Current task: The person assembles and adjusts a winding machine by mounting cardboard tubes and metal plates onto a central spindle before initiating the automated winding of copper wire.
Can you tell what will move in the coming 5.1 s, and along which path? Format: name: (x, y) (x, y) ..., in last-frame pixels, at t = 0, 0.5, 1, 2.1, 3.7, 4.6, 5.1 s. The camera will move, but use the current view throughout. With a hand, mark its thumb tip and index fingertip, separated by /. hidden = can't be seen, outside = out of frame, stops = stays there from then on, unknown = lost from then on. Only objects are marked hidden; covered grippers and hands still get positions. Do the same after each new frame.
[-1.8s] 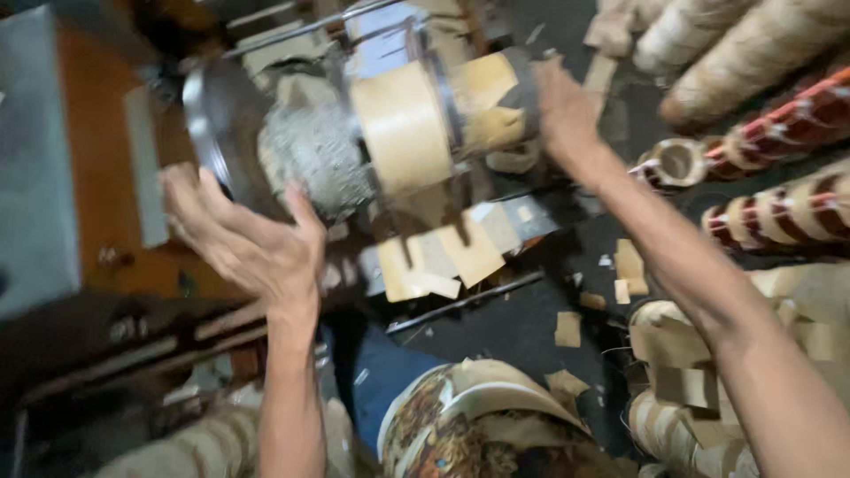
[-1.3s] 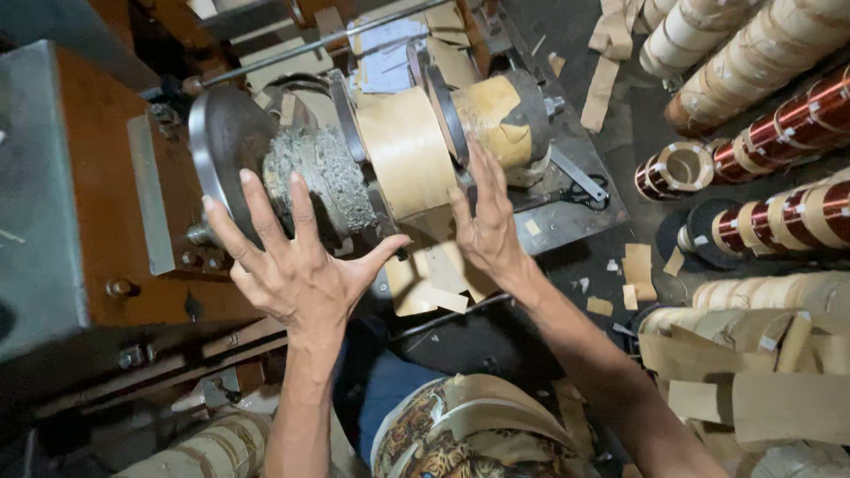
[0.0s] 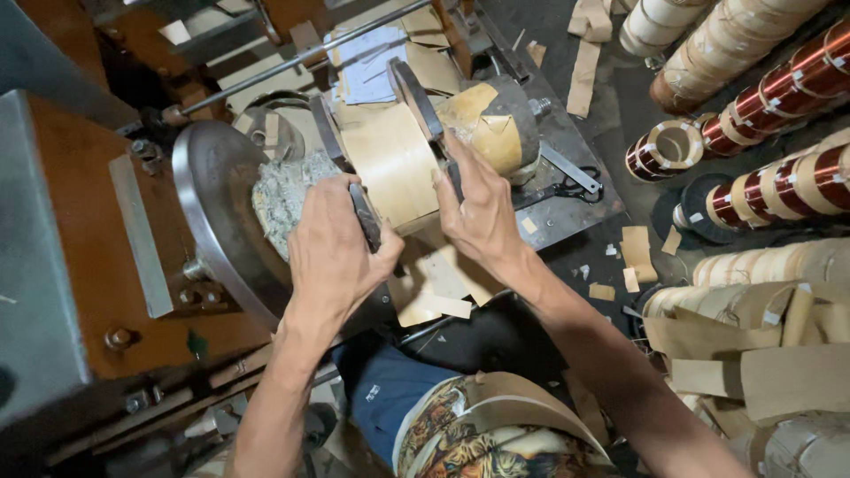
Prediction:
winding spindle with metal disc, plates and cardboard tube: (388, 166) (385, 160) (378, 162) (377, 173) (335, 166) (337, 149) (347, 145)
left hand: (386, 227)/(358, 184) (373, 191)/(357, 166) (370, 194)/(341, 169) (294, 302)/(283, 308) (198, 277)/(134, 271) (168, 227)/(133, 235) (189, 213)/(147, 216)
right hand: (443, 173)/(451, 126) (441, 167)/(452, 120) (467, 170)/(434, 133) (511, 153)/(487, 125) (501, 117)/(485, 65) (483, 95)/(492, 86) (507, 92)/(513, 68)

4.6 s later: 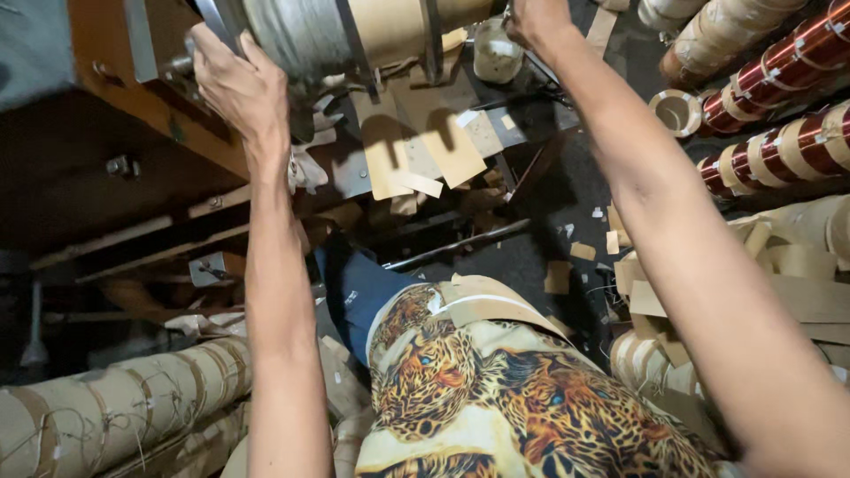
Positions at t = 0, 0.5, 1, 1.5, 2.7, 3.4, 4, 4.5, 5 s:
winding spindle with metal disc, plates and cardboard tube: (379, 27) (387, 26) (407, 12) (388, 20) (379, 18) (383, 14) stops
left hand: (240, 38)/(215, 33) (255, 39)/(224, 27) (267, 45)/(230, 21) (266, 67)/(229, 42) (273, 66)/(243, 38) (271, 59)/(242, 35) (274, 54)/(241, 31) (269, 55)/(227, 18) (268, 60)/(222, 25)
right hand: (507, 21)/(516, 14) (528, 19)/outside (539, 37)/outside (530, 31)/outside (525, 36)/outside (519, 40)/outside (517, 37)/outside (507, 45)/outside (520, 35)/outside

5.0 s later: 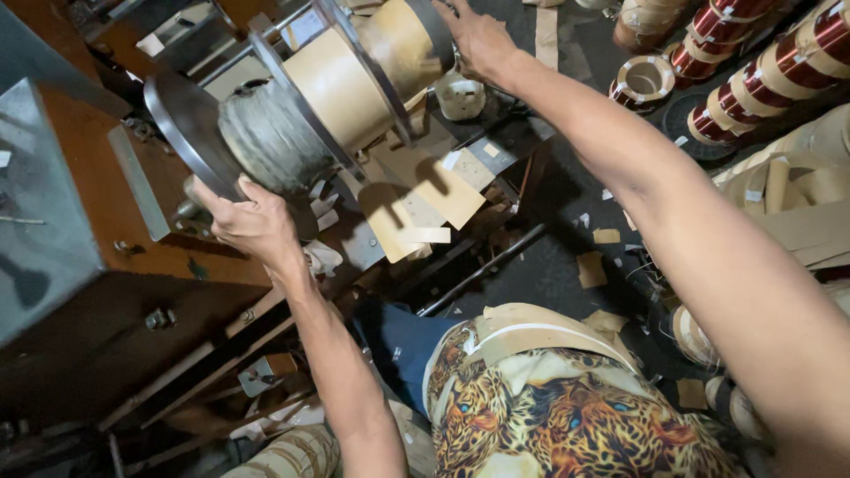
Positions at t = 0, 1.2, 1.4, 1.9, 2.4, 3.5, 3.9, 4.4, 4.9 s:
winding spindle with metal disc, plates and cardboard tube: (329, 93) (344, 90) (348, 88) (366, 90) (353, 111) (335, 110) (325, 100) (330, 96) (350, 96)
left hand: (242, 184)/(189, 173) (227, 167)/(213, 172) (231, 158)/(209, 157) (216, 87)/(206, 92) (205, 102)/(201, 113) (230, 178)/(197, 176) (226, 187)/(205, 190) (251, 202)/(232, 214) (256, 206)/(233, 214)
right hand: (467, 54)/outside (468, 23)/(471, 7) (472, 37)/(473, 17) (489, 40)/(485, 21) (474, 71)/(452, 27) (467, 35)/(472, 26) (468, 23)/(474, 18) (466, 27)/(456, 6) (500, 34)/(495, 15)

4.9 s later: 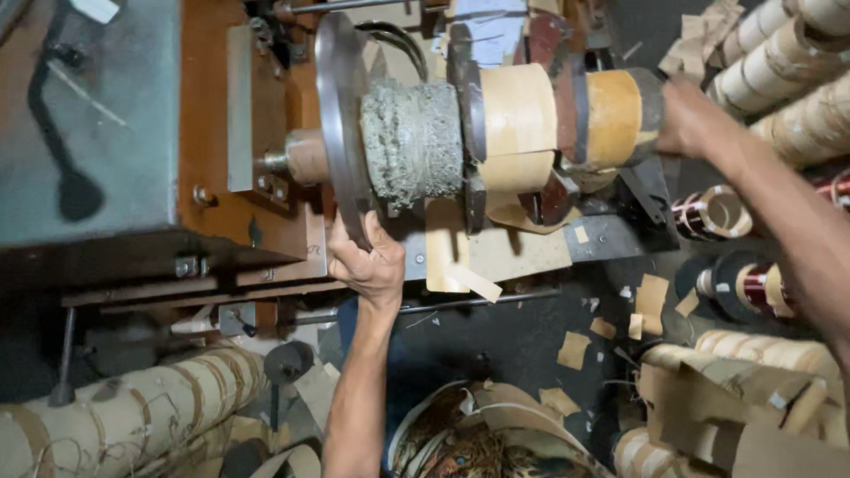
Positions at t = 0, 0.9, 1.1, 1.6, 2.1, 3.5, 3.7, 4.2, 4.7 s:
winding spindle with metal disc, plates and cardboard tube: (498, 130) (496, 157) (495, 149) (498, 142) (488, 138) (479, 117) (484, 122) (499, 127) (488, 131)
left hand: (373, 213)/(344, 209) (361, 193)/(328, 173) (360, 186)/(322, 168) (360, 184)/(323, 167) (353, 183)/(320, 165) (334, 150)/(311, 124) (347, 155)/(313, 134) (365, 147)/(339, 135) (351, 123)/(331, 126)
right hand: (649, 136)/(654, 116) (590, 146)/(602, 100) (587, 150)/(604, 92) (594, 134)/(605, 84) (578, 143)/(594, 81) (580, 131)/(585, 73) (584, 112)/(584, 77) (600, 137)/(622, 67) (614, 111)/(621, 62)

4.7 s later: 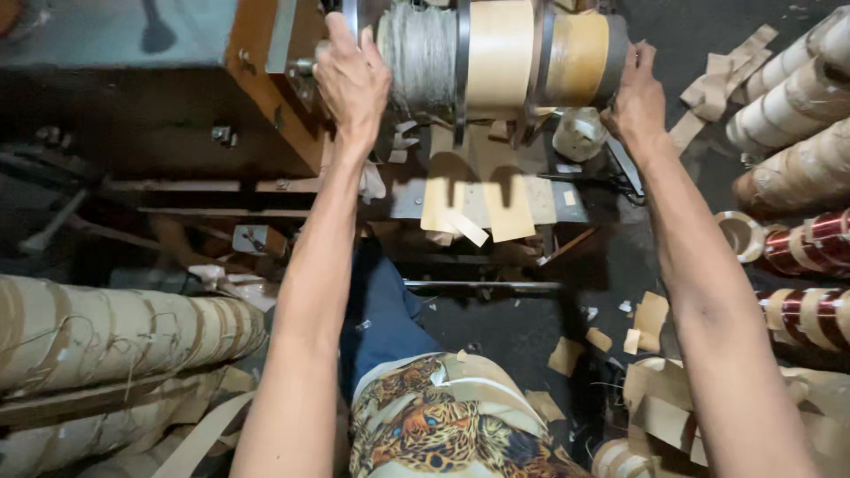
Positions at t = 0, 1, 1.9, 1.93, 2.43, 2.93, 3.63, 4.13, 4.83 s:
winding spindle with metal disc, plates and cardboard tube: (489, 56) (503, 98) (474, 118) (473, 120) (515, 36) (513, 43) stops
steel hex nut: hidden hidden hidden hidden hidden (745, 28) (622, 117) (639, 111) (608, 143)
left hand: (364, 25)/(345, 22) (260, 258)/(229, 278) (371, 216)/(344, 206) (377, 195)/(346, 186) unknown
right hand: (620, 88)/(634, 36) (615, 113)/(620, 100) (615, 137)/(628, 120) (611, 137)/(624, 123) (606, 124)/(612, 108) (686, 55)/(689, 41) (658, 74)/(648, 72) (674, 79)/(671, 74) (718, 70)/(706, 47)

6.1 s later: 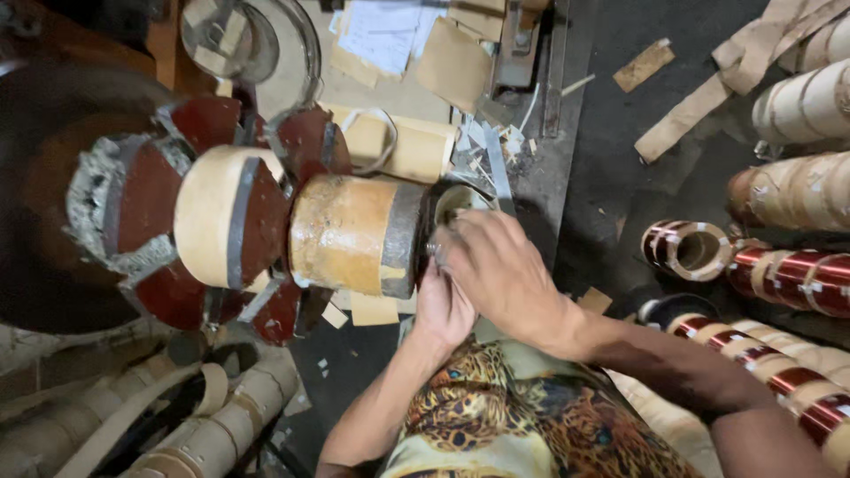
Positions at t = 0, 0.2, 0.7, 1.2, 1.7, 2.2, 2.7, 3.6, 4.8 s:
winding spindle with metal disc, plates and cardboard tube: (223, 216) (223, 216) (223, 216) (296, 171) (316, 182) (315, 203) (320, 202) (219, 207) (210, 239)
left hand: (444, 244)/(466, 230) (453, 251)/(479, 248) (470, 258)/(494, 250) (361, 268)/(372, 267) (267, 236)/(265, 230) (287, 240)/(277, 231) (288, 234)/(281, 229) (374, 258)/(389, 260) (456, 248)/(485, 248)
right hand: (450, 281)/(455, 245) (446, 327)/(440, 299) (467, 303)/(462, 295) (495, 199)/(497, 164) (534, 214)/(532, 200) (492, 238)/(486, 202) (491, 241)/(485, 195) (440, 250)/(443, 207) (435, 293)/(427, 272)

